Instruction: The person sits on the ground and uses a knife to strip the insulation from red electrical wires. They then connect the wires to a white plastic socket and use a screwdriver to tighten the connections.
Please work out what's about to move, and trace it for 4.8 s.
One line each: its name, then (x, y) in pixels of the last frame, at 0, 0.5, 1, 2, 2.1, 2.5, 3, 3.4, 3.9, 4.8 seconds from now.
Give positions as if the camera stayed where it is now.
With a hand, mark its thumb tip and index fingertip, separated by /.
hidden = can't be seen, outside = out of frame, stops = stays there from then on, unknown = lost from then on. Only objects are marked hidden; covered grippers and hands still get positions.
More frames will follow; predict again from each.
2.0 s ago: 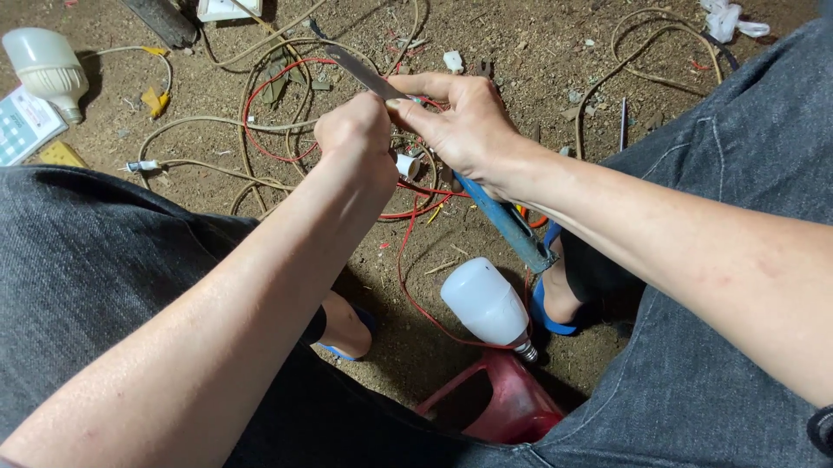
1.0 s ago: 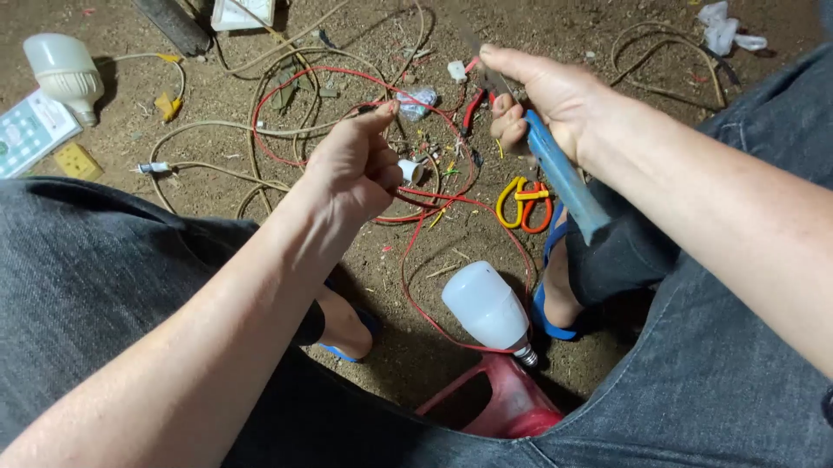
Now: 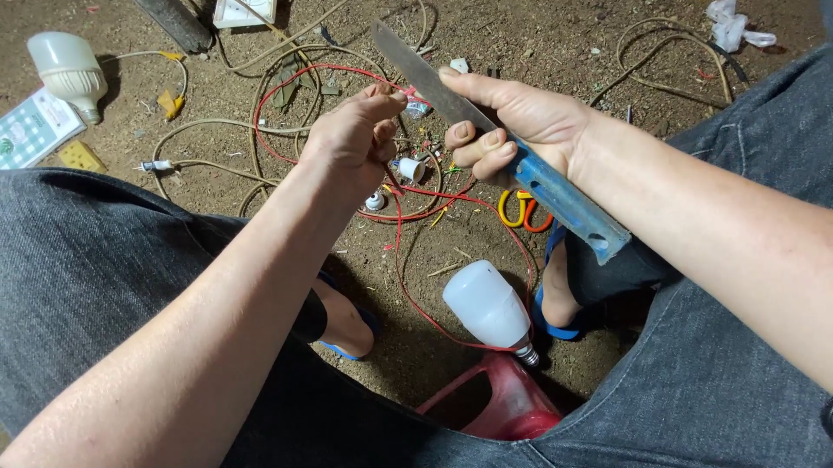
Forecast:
knife with blue handle: (508, 146) (505, 142) (509, 127) (509, 129) (510, 130) (493, 133) (490, 139) (486, 144) stops
left hand: (398, 99)/(384, 94) (389, 83)/(389, 88) (394, 81)/(406, 70) (398, 82)/(406, 75) (396, 89)/(404, 76) (416, 97)/(422, 92) (423, 100)/(423, 111) (418, 104)/(419, 117) (394, 107)/(394, 107) (434, 132)/(417, 118)
right hand: (449, 75)/(431, 90) (452, 62)/(432, 95) (464, 35)/(445, 64) (462, 37)/(422, 56) (473, 18)/(417, 58) (438, 76)/(438, 86) (438, 95)/(447, 105) (438, 124)/(449, 127) (430, 127)/(450, 124) (436, 122)/(457, 121)

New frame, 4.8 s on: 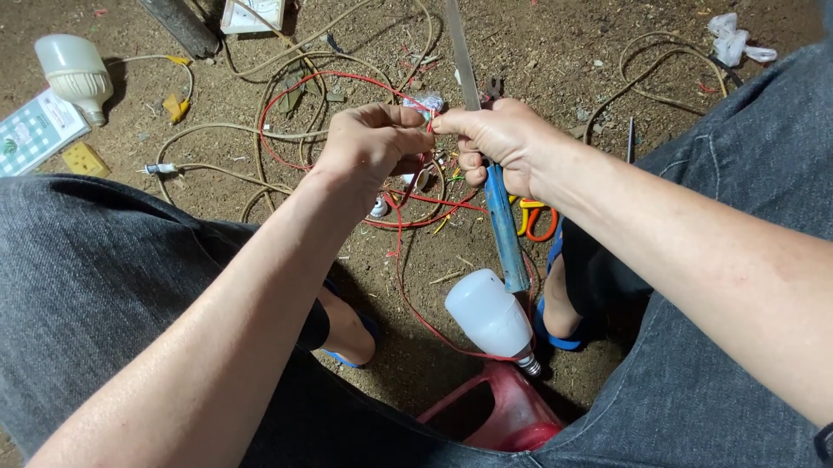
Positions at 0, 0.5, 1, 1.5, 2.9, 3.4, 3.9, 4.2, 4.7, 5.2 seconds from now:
knife with blue handle: (485, 151) (482, 169) (484, 160) (482, 156) (482, 153) (480, 154) (481, 153) (478, 151) (480, 153) (485, 153)
left hand: (435, 138)/(418, 124) (442, 138)/(425, 122) (429, 138)/(418, 117) (422, 122)/(423, 122) (408, 98)/(416, 104) (414, 97)/(413, 108) (418, 103)/(420, 115) (417, 102)/(413, 118) (412, 115)/(405, 136) (433, 130)/(429, 131)
right hand: (436, 128)/(457, 127) (438, 125)/(460, 129) (438, 127)/(459, 129) (437, 134)/(446, 131) (423, 117)/(444, 118) (423, 124)/(442, 122) (435, 119)/(442, 122) (434, 115)/(439, 120) (424, 135)/(432, 140) (431, 127)/(450, 127)

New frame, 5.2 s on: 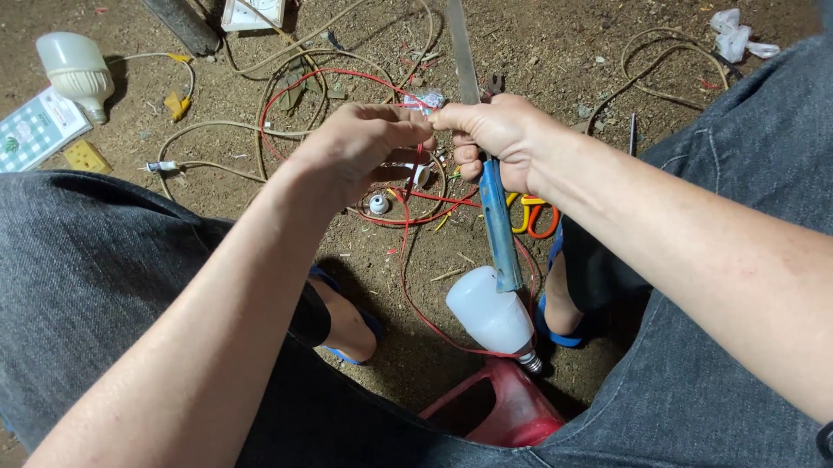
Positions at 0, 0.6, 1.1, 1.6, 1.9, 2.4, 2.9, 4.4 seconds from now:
knife with blue handle: (484, 151) (480, 145) (462, 152) (469, 153) (471, 150) (469, 152) (472, 150) (471, 158)
left hand: (432, 128)/(428, 129) (407, 111)/(408, 116) (390, 98)/(389, 91) (394, 100)/(395, 97) (395, 99)/(396, 96) (393, 101)/(393, 96) (395, 99)/(395, 96) (400, 115)/(395, 108)
right hand: (430, 125)/(449, 125) (431, 77)/(425, 108) (420, 68)/(397, 96) (421, 71)/(409, 103) (423, 63)/(409, 105) (420, 71)/(416, 115) (419, 71)/(408, 103) (421, 77)/(406, 100)

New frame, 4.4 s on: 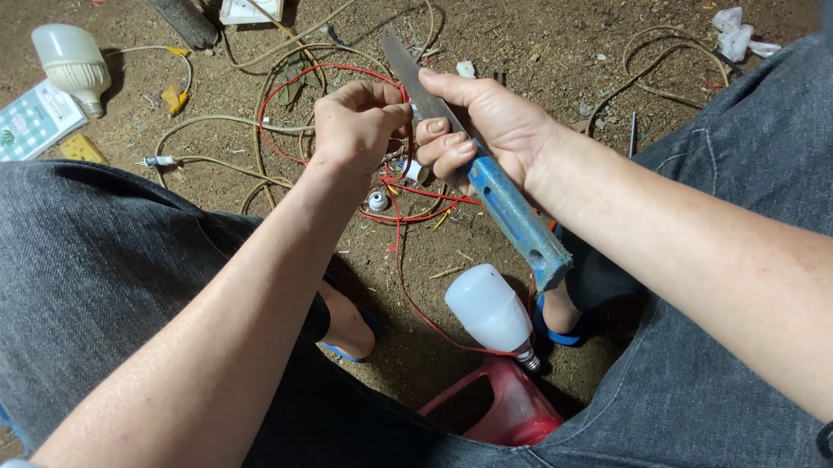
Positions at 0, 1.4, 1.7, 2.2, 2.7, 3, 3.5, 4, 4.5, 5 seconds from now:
knife with blue handle: (474, 156) (478, 151) (485, 149) (480, 151) (491, 150) (489, 146) (481, 142) (484, 153) stops
left hand: (402, 112)/(398, 105) (395, 108)/(396, 103) (394, 109)/(401, 97) (404, 110)/(405, 109) (398, 106)/(402, 105) (400, 103)/(403, 100) (401, 108)/(409, 108) (400, 116)/(409, 109) (416, 132)/(422, 135) (405, 132)/(422, 123)
right hand: (425, 73)/(410, 97) (431, 64)/(438, 107) (435, 65)/(455, 107) (437, 65)/(418, 103) (448, 72)/(433, 113) (447, 70)/(421, 107) (439, 56)/(418, 101) (442, 71)/(428, 118) stops

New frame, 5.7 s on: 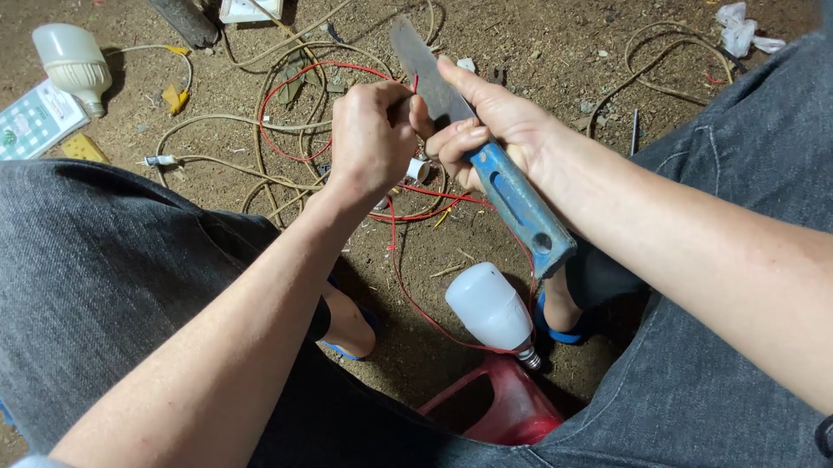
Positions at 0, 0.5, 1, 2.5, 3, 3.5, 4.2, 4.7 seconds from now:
knife with blue handle: (479, 146) (474, 151) (483, 155) (465, 150) (469, 146) (473, 144) (526, 225) (539, 167)
left hand: (404, 118)/(420, 112) (395, 125)/(423, 125) (421, 114)/(418, 132) (389, 92)/(397, 99) (383, 89)/(391, 89) (377, 85)/(385, 83) (394, 124)/(399, 139) (417, 129)/(420, 144)
right hand: (440, 59)/(424, 106) (441, 62)/(423, 111) (454, 70)/(439, 115) (431, 60)/(413, 99) (438, 52)/(455, 104) (443, 53)/(447, 99) (510, 195)/(515, 203) (517, 168)/(521, 170)

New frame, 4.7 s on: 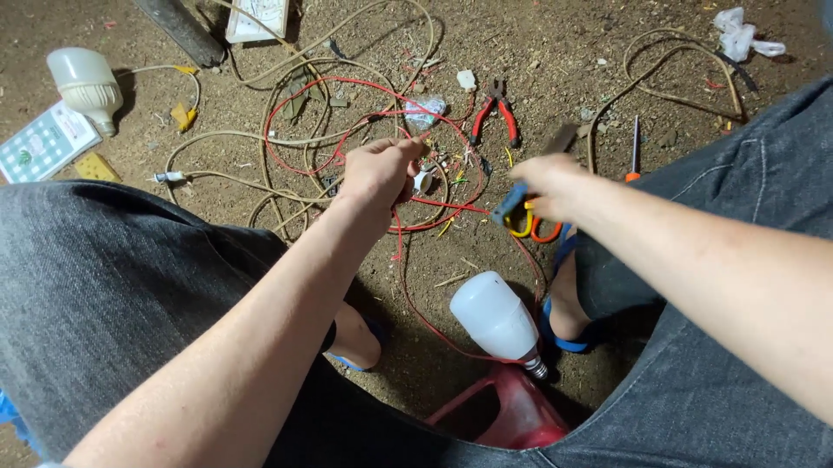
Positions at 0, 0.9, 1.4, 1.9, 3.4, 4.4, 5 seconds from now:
red electrical wire: (400, 205) (418, 187) (440, 186) (442, 184) (429, 212) (433, 220) (432, 226)
left hand: (415, 140)/(419, 155) (438, 163)/(436, 176) (452, 182)/(460, 190) (431, 206)/(435, 186) (413, 173)/(404, 185) (402, 179)/(403, 165) (414, 206)/(408, 175)
right hand: (515, 176)/(519, 178) (444, 138)/(447, 154) (448, 140)/(453, 159) outside (432, 177)/(431, 173) (437, 206)/(438, 205) (429, 210)/(427, 206)

